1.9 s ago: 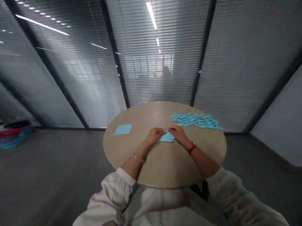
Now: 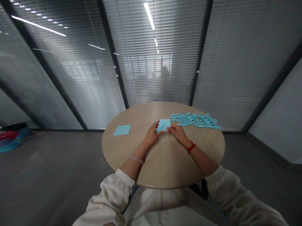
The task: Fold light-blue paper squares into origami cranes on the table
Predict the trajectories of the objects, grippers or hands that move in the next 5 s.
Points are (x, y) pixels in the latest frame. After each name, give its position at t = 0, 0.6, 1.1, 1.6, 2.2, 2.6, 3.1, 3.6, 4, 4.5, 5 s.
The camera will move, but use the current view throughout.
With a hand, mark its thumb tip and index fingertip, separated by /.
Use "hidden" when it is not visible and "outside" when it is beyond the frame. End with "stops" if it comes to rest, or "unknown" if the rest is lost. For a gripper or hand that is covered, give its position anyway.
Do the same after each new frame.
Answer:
left hand: (165, 132)/(161, 122) (167, 133)/(162, 122) (161, 126)/(161, 124) (165, 131)/(161, 130) (161, 126)/(158, 126) (158, 125)/(157, 124) (159, 126)/(159, 125) (161, 126)/(162, 124) (166, 130)/(164, 124) (163, 127)/(158, 122) (160, 125)/(159, 127)
right hand: (167, 128)/(169, 132) (167, 131)/(168, 133) (167, 130)/(169, 133) (165, 131)/(168, 123) (170, 127)/(173, 118) (167, 131)/(162, 129) (164, 134)/(164, 131) (167, 128)/(169, 129) (169, 127)/(173, 119) (166, 130)/(167, 125) (166, 130)/(166, 129)

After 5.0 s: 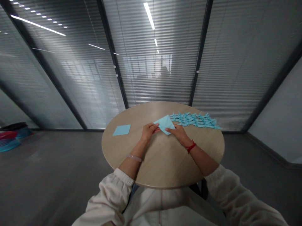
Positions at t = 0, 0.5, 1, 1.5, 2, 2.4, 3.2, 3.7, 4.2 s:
left hand: (160, 124)/(159, 127) (159, 124)/(158, 127) (164, 128)/(161, 127) (160, 125)/(159, 126) (156, 122)/(157, 123) (157, 122)/(157, 123) (161, 125)/(162, 124) (163, 126)/(162, 128) (166, 128)/(163, 132)

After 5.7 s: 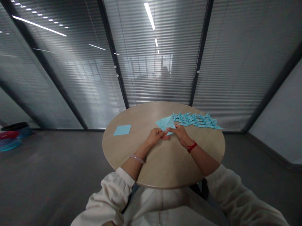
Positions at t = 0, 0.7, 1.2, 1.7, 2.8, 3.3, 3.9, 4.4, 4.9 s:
partly folded light-blue paper: (167, 124) (167, 123) (166, 124) (165, 126) (163, 127) (166, 130) (162, 131) stops
left hand: (169, 131)/(167, 136) (168, 132)/(167, 133) (163, 126)/(161, 130) (158, 123)/(159, 125) (161, 125)/(163, 125) (164, 126)/(165, 129) (160, 125)/(162, 128) (160, 124)/(162, 124) (162, 126)/(162, 124)
right hand: (167, 129)/(167, 130) (168, 127)/(167, 127) (167, 129)/(166, 128) (165, 131)/(165, 130) (165, 130)/(164, 129) (169, 125)/(169, 124) (167, 130)/(162, 127) (166, 131)/(160, 129) (165, 128)/(165, 129)

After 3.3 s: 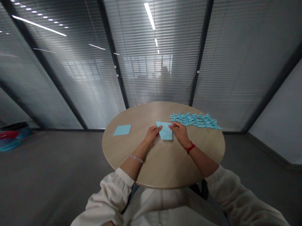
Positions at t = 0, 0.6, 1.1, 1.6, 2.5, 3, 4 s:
left hand: (163, 126)/(164, 129) (160, 125)/(162, 128) (160, 124)/(162, 124) (162, 126)/(162, 124) (165, 128)/(162, 129) (164, 129)/(162, 129) (159, 123)/(161, 122)
right hand: (169, 125)/(169, 124) (166, 130)/(162, 128) (166, 131)/(160, 129) (165, 128)/(165, 129) (164, 130)/(166, 133) (165, 130)/(166, 134) (164, 133)/(164, 135)

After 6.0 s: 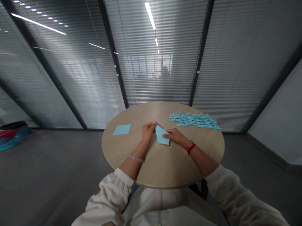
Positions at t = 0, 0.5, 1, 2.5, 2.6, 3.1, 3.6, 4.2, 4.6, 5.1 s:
left hand: (158, 121)/(159, 126) (156, 121)/(157, 127) (162, 125)/(159, 130) (166, 131)/(161, 133) (166, 131)/(161, 133) (164, 128)/(160, 130) (163, 127)/(159, 125) (160, 124)/(158, 127) (157, 122)/(156, 125) (155, 121)/(154, 125)
right hand: (162, 136)/(163, 138) (162, 136)/(163, 138) (162, 136)/(162, 138) (163, 134)/(171, 138) (163, 134)/(170, 138) (164, 131)/(167, 137) stops

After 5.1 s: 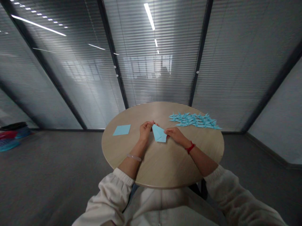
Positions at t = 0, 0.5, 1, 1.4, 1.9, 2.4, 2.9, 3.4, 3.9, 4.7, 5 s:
partly folded light-blue paper: (159, 134) (160, 134) (166, 129) (167, 135) (163, 128) (163, 129) (162, 126) (157, 125) (157, 126) (159, 123) (160, 123)
left hand: (154, 121)/(154, 125) (153, 120)/(155, 125) (162, 129)/(158, 120) (163, 132)/(165, 129) (157, 126)/(156, 131) (164, 130)/(162, 129) (161, 128)/(160, 126) (159, 130)/(158, 128) (160, 130)/(158, 128) (158, 125)/(160, 125) (159, 125)/(162, 125)
right hand: (164, 131)/(165, 137) (165, 131)/(167, 137) (170, 126)/(171, 131) (167, 129)/(169, 133) (167, 131)/(167, 125) (168, 128)/(165, 125) (166, 130)/(166, 130) (165, 135)/(159, 132) (162, 136)/(159, 136) (164, 129)/(165, 132) (166, 128)/(167, 129)

